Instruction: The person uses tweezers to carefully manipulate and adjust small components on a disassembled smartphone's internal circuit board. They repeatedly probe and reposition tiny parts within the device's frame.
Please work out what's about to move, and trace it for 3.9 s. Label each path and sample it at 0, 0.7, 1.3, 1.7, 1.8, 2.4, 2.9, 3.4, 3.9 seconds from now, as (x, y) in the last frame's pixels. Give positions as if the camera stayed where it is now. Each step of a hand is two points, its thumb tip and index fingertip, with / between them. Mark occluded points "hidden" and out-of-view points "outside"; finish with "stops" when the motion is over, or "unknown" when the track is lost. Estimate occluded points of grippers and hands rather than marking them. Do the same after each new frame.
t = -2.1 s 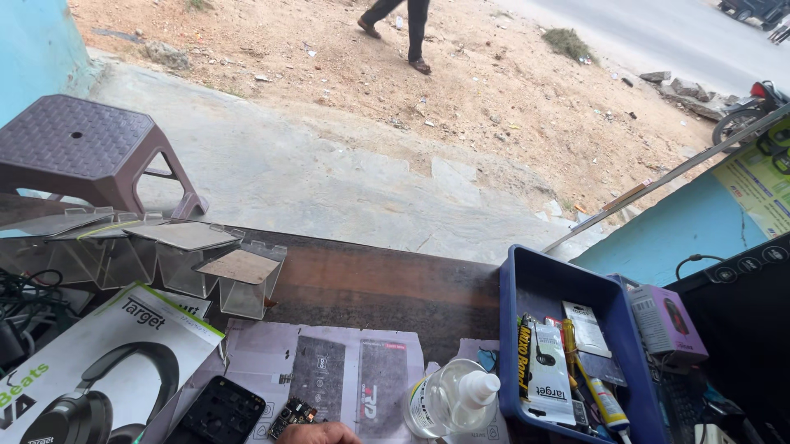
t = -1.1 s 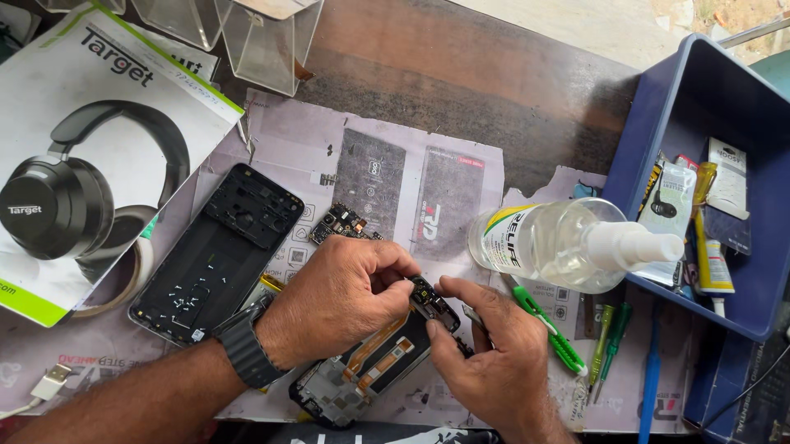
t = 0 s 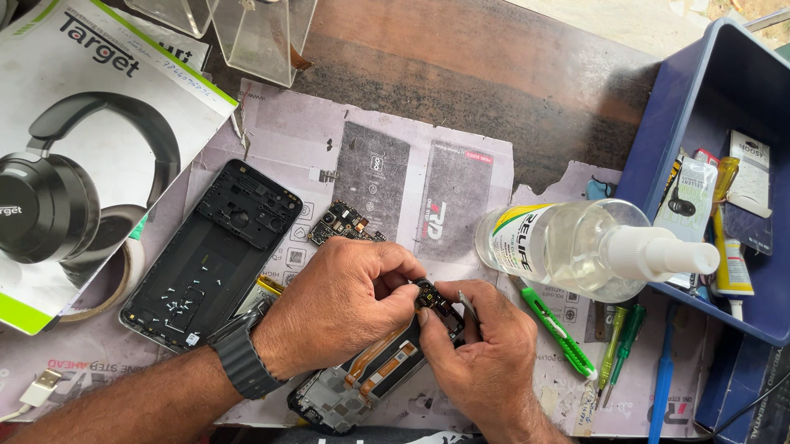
metal tweezers: (469, 308) (468, 305) (467, 304) (468, 303) (469, 302) (472, 299) (473, 297) (473, 294) (469, 291)
left hand: (414, 294)/(422, 290) (403, 315)/(426, 292) (415, 303)/(425, 289) (416, 304)/(422, 294) (418, 303)/(423, 293) (418, 299)/(420, 292) (411, 290)/(415, 293) (419, 298)/(417, 298) (420, 301)/(416, 297)
right hand: (428, 313)/(442, 289) (428, 315)/(442, 292) (426, 316)/(440, 290) (428, 322)/(437, 292) (426, 317)/(437, 291) (425, 309)/(432, 293) (425, 308)/(432, 295) stops

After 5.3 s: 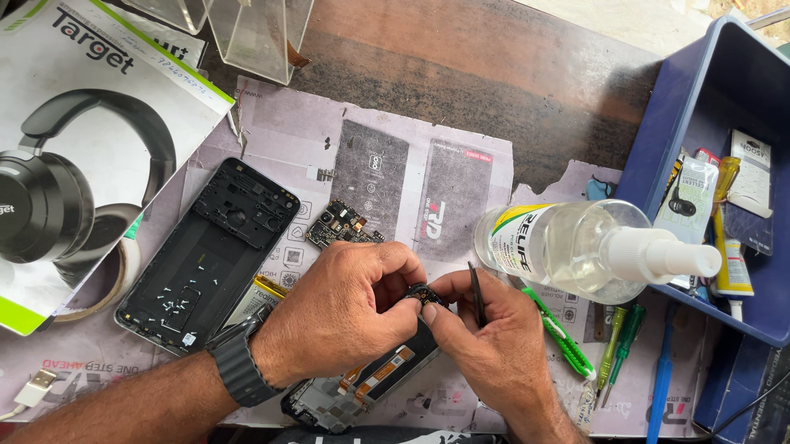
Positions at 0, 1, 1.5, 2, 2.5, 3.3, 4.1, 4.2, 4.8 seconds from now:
smartphone frame with orange flex cables: (373, 365) (405, 354) (400, 355) (401, 353) (401, 354) (404, 353) (407, 357) (405, 357) (408, 351)
left hand: (418, 310)/(421, 301) (401, 287)/(414, 266) (400, 297)/(417, 275) (407, 304)/(420, 282) (409, 303)/(414, 287) (391, 306)/(392, 288) (394, 292)/(424, 281) stops
right hand: (430, 315)/(432, 299) (462, 330)/(481, 276) (415, 303)/(417, 273) (420, 299)/(418, 279) (416, 306)/(416, 287) (408, 306)/(413, 286) (426, 306)/(425, 288) (427, 307)/(424, 287) (438, 308)/(423, 280)

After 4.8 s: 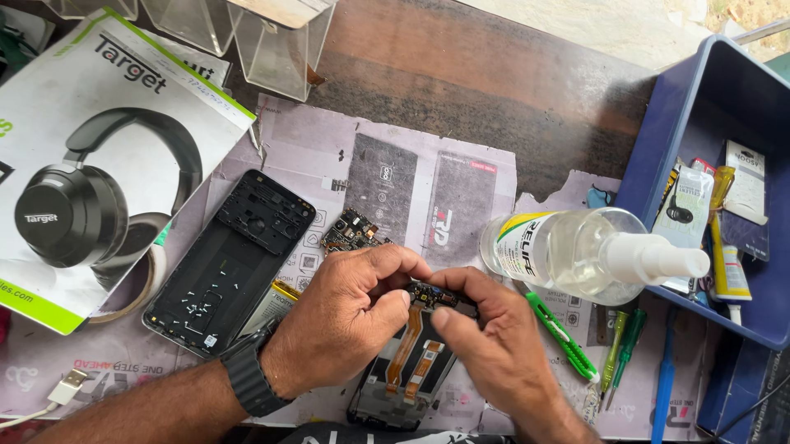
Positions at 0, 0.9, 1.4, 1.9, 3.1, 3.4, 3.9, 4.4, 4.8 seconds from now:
left hand: (397, 299)/(424, 287) (415, 303)/(421, 295) (393, 296)/(419, 290) (404, 274)/(419, 269) (409, 284)/(424, 271) (413, 294)/(420, 284) (413, 299)/(422, 290) (414, 291)/(417, 298) (418, 289)/(415, 295)
right hand: (441, 315)/(426, 289) (427, 310)/(423, 292) (436, 313)/(425, 295) (442, 288)/(425, 271) (441, 291)/(427, 271) (425, 300)/(423, 278) (426, 309)/(421, 288) (446, 293)/(423, 290) (448, 291)/(422, 288)

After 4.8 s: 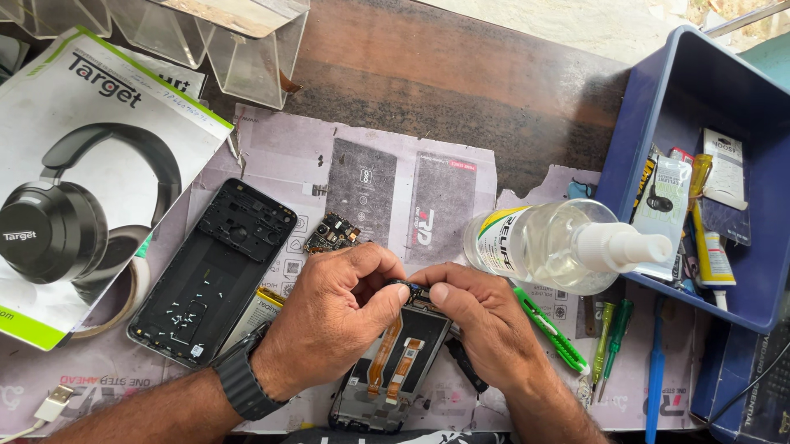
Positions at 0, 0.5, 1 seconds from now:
left hand: (405, 291)/(402, 296) (404, 307)/(407, 298) (404, 308)/(406, 300)
right hand: (437, 292)/(412, 290) (423, 310)/(413, 292) (420, 310)/(414, 299)

